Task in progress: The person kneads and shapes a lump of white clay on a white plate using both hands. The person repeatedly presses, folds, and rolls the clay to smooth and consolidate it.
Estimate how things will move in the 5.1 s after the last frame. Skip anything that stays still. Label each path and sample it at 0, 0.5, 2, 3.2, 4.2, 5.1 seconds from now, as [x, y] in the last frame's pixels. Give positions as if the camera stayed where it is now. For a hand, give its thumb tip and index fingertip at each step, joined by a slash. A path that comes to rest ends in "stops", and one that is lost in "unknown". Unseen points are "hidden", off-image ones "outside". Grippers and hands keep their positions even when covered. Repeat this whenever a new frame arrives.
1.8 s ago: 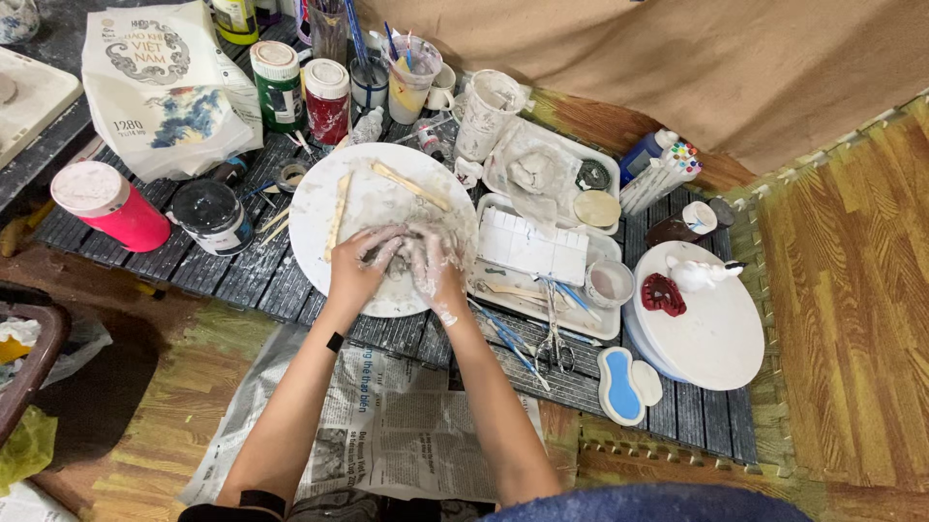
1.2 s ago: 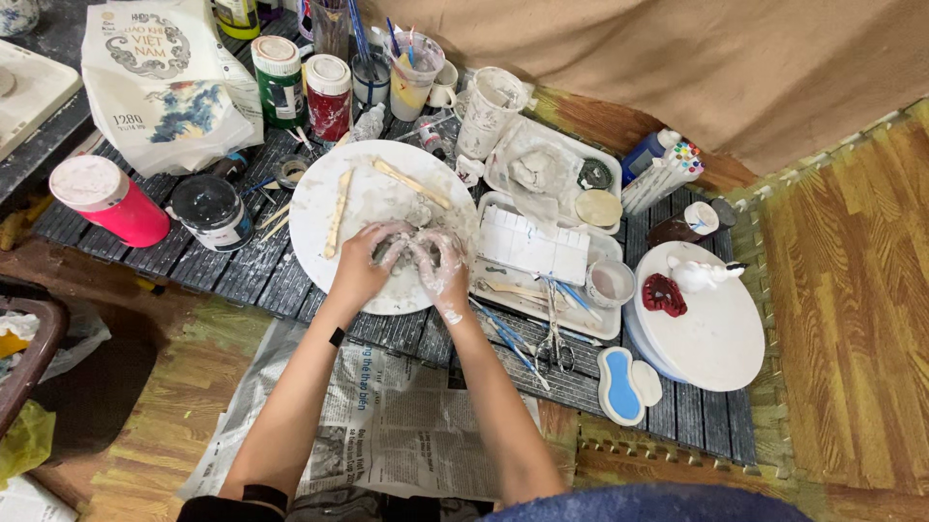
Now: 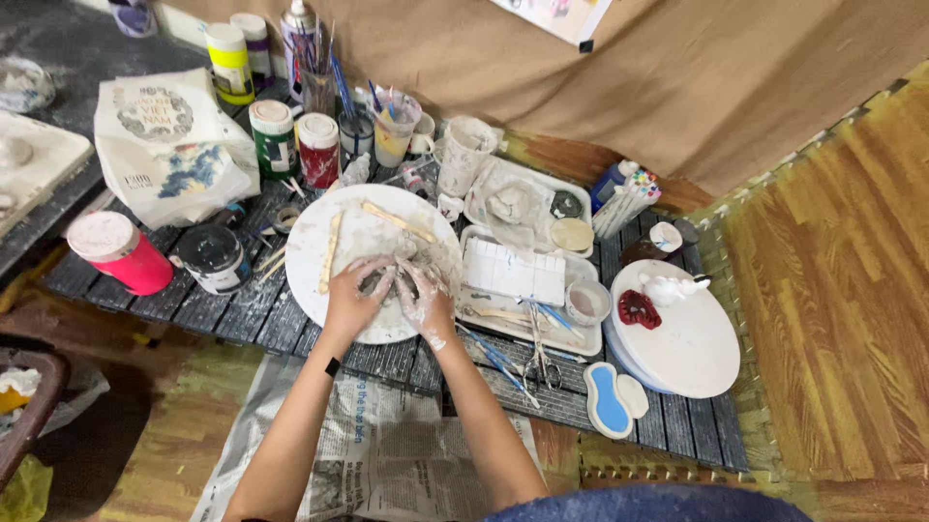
lump of white-grey clay: [395, 274] [393, 292] [406, 281] [408, 267] [414, 274] [413, 273]
left hand: [391, 279]/[391, 261] [386, 295]/[385, 272] [401, 273]/[404, 263] [384, 260]/[387, 247] [388, 261]/[389, 247] [409, 277]/[409, 260]
right hand: [400, 281]/[401, 262] [398, 297]/[402, 277] [416, 274]/[412, 262] [424, 250]/[422, 232] [437, 274]/[435, 253] [422, 281]/[425, 264]

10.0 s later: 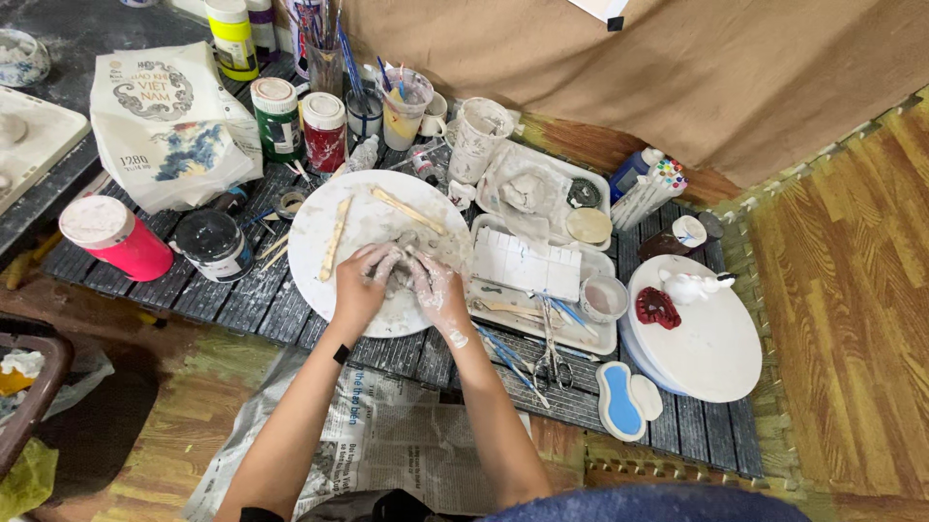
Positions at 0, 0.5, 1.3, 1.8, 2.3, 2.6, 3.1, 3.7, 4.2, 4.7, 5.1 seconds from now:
lump of white-grey clay: [404, 265] [408, 261] [409, 266] [398, 266] [399, 277] [394, 279] [394, 279] [397, 279] [405, 281] stops
left hand: [394, 262]/[393, 247] [401, 264]/[399, 250] [402, 263]/[403, 253] [365, 251]/[366, 230] [394, 294]/[383, 265] [380, 292]/[374, 270] [385, 283]/[378, 275] [383, 289]/[375, 269] [399, 308]/[391, 271] [409, 300]/[403, 268] [400, 293]/[397, 274]
right hand: [413, 267]/[411, 250] [409, 273]/[413, 253] [416, 263]/[419, 254] [433, 264]/[435, 242] [407, 290]/[407, 269] [402, 285]/[407, 262] [401, 285]/[402, 265] [405, 285]/[408, 267] [418, 287]/[426, 250] [415, 302]/[419, 275] [420, 292]/[420, 280]

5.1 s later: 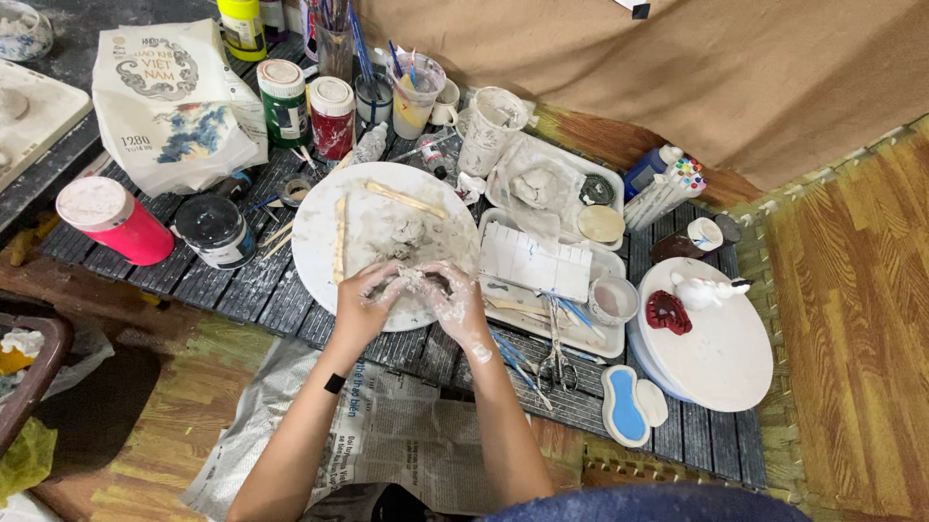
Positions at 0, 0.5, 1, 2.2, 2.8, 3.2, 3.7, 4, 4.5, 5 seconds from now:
lump of white-grey clay: [412, 278] [412, 271] [412, 279] [412, 295] [411, 299] [414, 293] [415, 301] [412, 303] [421, 302] [413, 305]
left hand: [403, 287]/[401, 267] [402, 282]/[399, 261] [406, 292]/[402, 269] [404, 302]/[397, 284] [400, 301]/[393, 286] [413, 322]/[403, 282] [408, 311]/[405, 285] [404, 312]/[400, 288] [409, 314]/[406, 294] [411, 312]/[400, 282]
right hand: [424, 286]/[424, 273] [425, 277]/[424, 263] [415, 286]/[417, 270] [422, 302]/[424, 283] [421, 294]/[415, 281] [428, 306]/[424, 285] [424, 308]/[423, 286] [428, 305]/[426, 286] [433, 300]/[433, 283] [421, 318]/[422, 288]

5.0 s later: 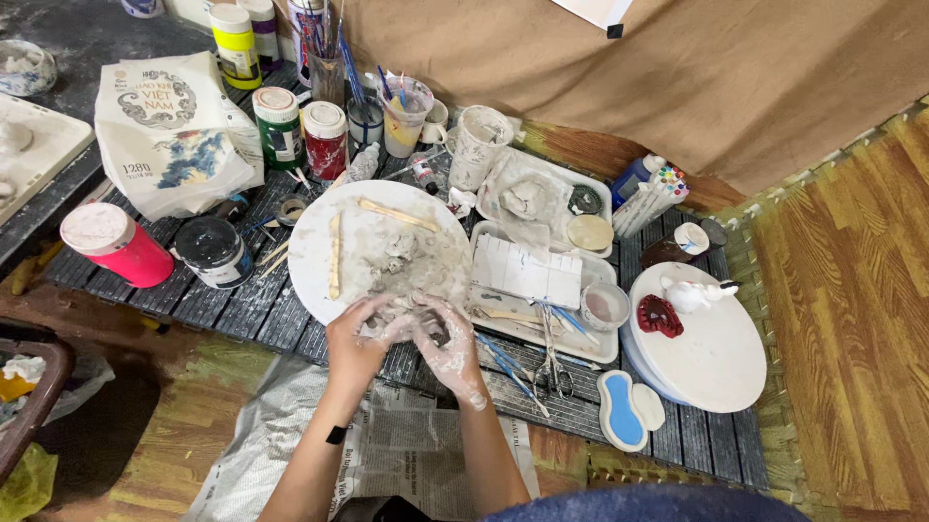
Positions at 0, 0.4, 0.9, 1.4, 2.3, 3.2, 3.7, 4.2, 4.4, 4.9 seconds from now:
lump of white-grey clay: [408, 315] [411, 315] [413, 318] [412, 313] [420, 313] [462, 312] [457, 311] [442, 316] [455, 315] [432, 330]
left hand: [406, 322]/[395, 292] [396, 327]/[397, 307] [397, 341]/[400, 308] [398, 333]/[395, 301] [418, 334]/[415, 309] [403, 326]/[391, 295] [433, 344]/[422, 313] [417, 335]/[414, 322] [401, 324]/[402, 308] [424, 347]/[414, 316]
right hand: [416, 328]/[416, 298] [416, 325]/[423, 296] [418, 335]/[419, 304] [422, 325]/[423, 300] [425, 325]/[431, 296] [461, 318]/[468, 299] [466, 316]/[469, 297] [446, 327]/[449, 306] [452, 318]/[456, 298] [439, 330]/[430, 316]

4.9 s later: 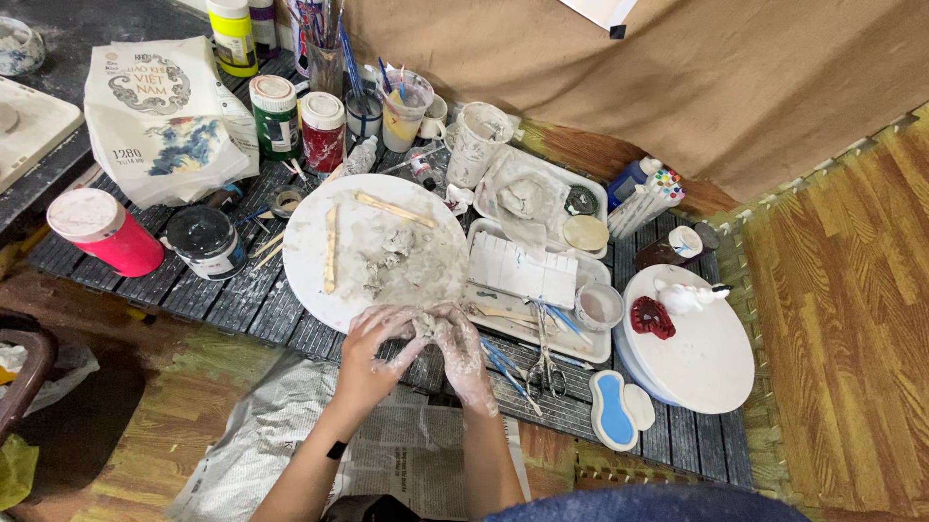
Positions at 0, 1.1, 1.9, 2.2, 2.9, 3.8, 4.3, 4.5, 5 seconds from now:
lump of white-grey clay: [430, 326] [422, 328] [417, 319] [415, 320] [417, 320] [420, 318] [452, 290] [450, 279] [428, 272]
left hand: [421, 344]/[412, 312] [412, 342]/[402, 318] [408, 330]/[407, 306] [402, 333]/[395, 300] [406, 329]/[399, 310] [404, 325]/[403, 309] [376, 310]/[374, 290] [374, 305]/[361, 279] [380, 298]/[362, 263]
right hand: [436, 327]/[427, 312] [423, 324]/[421, 319] [424, 330]/[424, 316] [424, 331]/[425, 314] [423, 325]/[426, 314] [413, 331]/[421, 300] [452, 281]/[451, 264] [454, 265]/[460, 239] [459, 307]/[462, 285]

